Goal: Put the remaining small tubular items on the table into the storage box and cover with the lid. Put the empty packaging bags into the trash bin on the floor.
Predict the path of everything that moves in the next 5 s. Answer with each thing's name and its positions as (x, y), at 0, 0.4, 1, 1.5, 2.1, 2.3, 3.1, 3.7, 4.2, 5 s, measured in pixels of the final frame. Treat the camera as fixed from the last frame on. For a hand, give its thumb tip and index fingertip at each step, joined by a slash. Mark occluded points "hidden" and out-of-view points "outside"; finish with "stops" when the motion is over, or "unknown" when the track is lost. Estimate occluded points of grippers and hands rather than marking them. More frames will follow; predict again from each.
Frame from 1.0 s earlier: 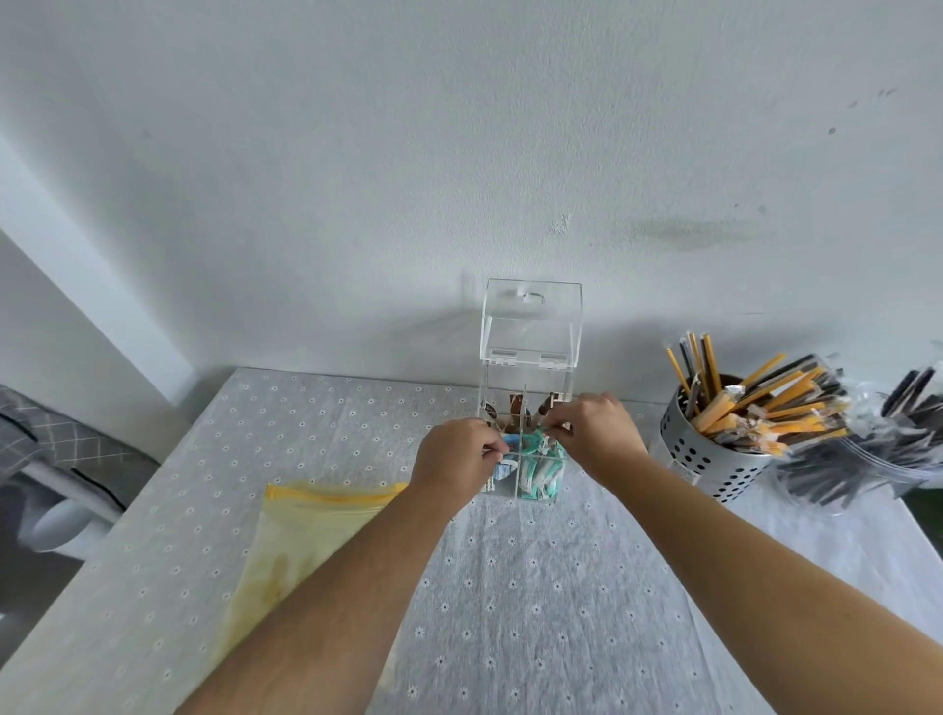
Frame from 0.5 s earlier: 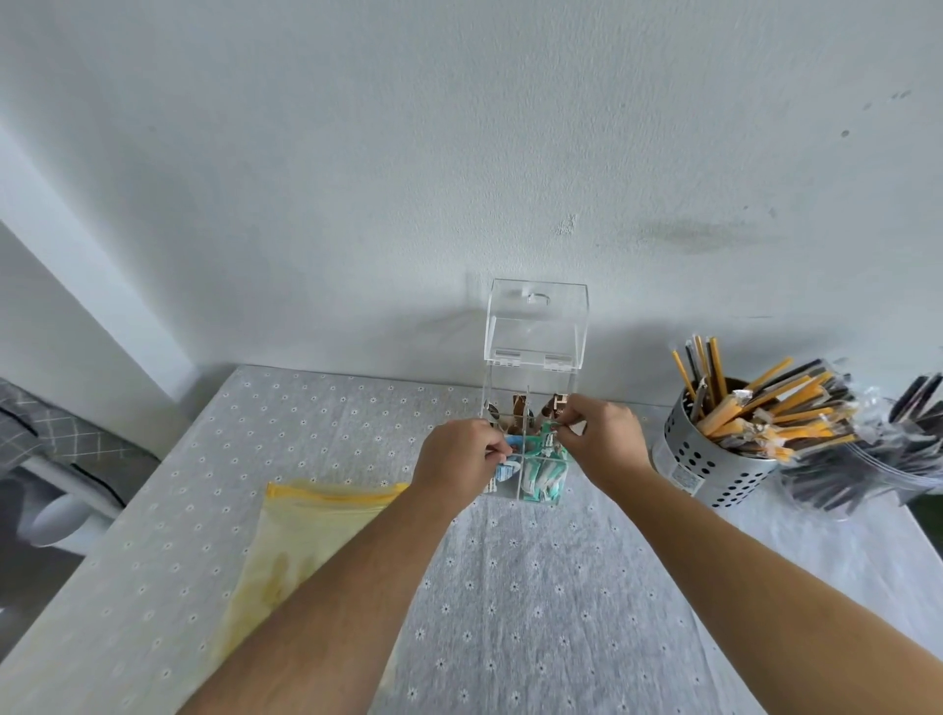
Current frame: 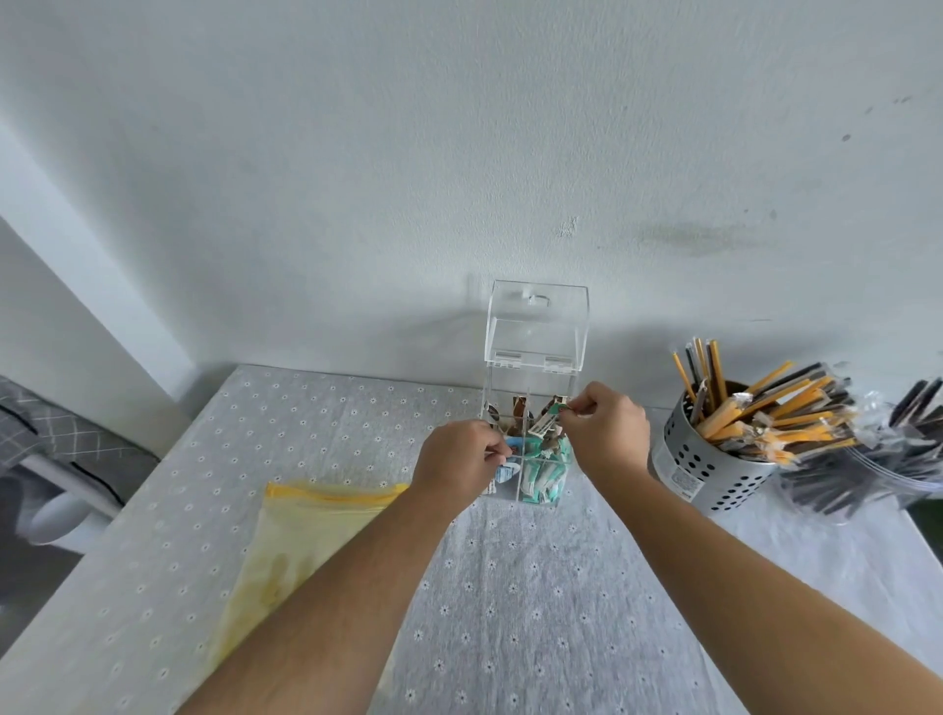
clear acrylic storage box with hinged lid: (528, 432) (528, 432) (528, 432) (525, 434) (530, 425) (526, 429) (528, 429) (532, 388) (552, 371) (552, 371)
yellow zip packaging bag: (306, 575) (306, 575) (306, 575) (306, 575) (306, 575) (306, 575) (306, 575) (306, 575) (306, 575) (246, 628)
small green and white tubular sachet: (548, 417) (538, 439) (535, 441) hidden hidden hidden hidden hidden hidden hidden
left hand: (503, 451)/(509, 447) (506, 453)/(512, 446) (502, 456)/(509, 447) (504, 353)/(480, 322) (471, 351)/(477, 391) (474, 402)/(477, 403) (495, 427)/(507, 399) (502, 376)/(514, 351) (485, 431)/(482, 382) (267, 619)/(267, 555)
right hand: (574, 413)/(568, 415) (567, 428)/(549, 432) (551, 434)/(540, 434) (584, 350)/(588, 332) (610, 360)/(592, 373) (593, 405)/(583, 405) (568, 442)/(564, 423) (573, 382)/(569, 372) (554, 415)/(558, 394) (379, 593)/(410, 566)

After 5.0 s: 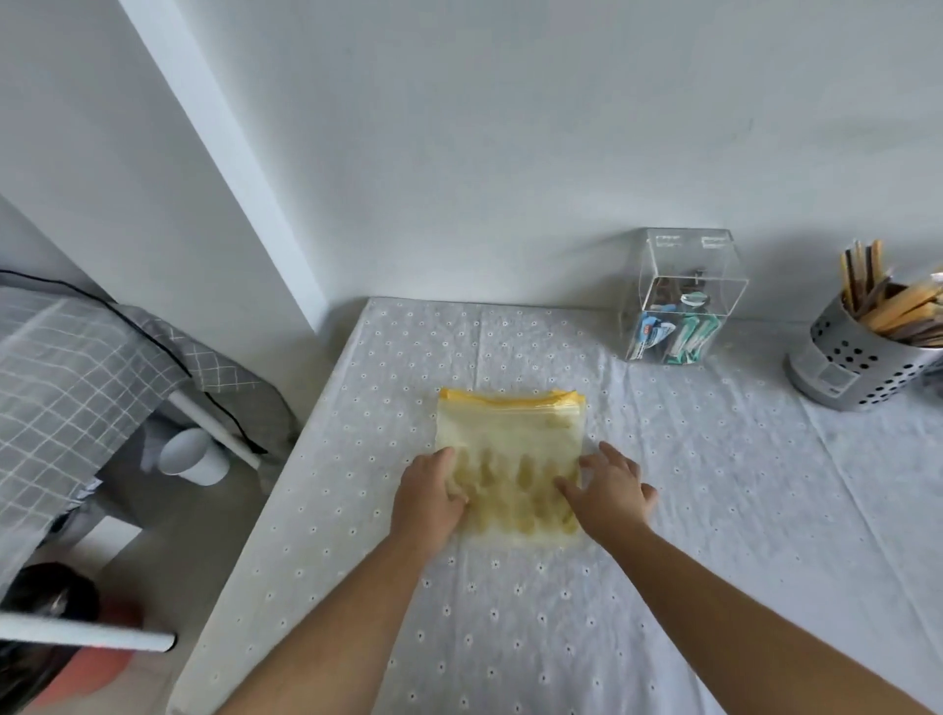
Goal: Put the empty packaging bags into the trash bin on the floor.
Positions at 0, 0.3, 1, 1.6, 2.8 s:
yellow zip packaging bag: (510, 466) (475, 467) (561, 567) (688, 550) outside
left hand: (461, 493)/(451, 445) (450, 485)/(455, 440) (505, 549)/(509, 489) (605, 516)/(605, 453) outside
right hand: (559, 474)/(577, 458) (550, 480)/(555, 468) (618, 545)/(645, 509) (718, 561)/(728, 508) outside

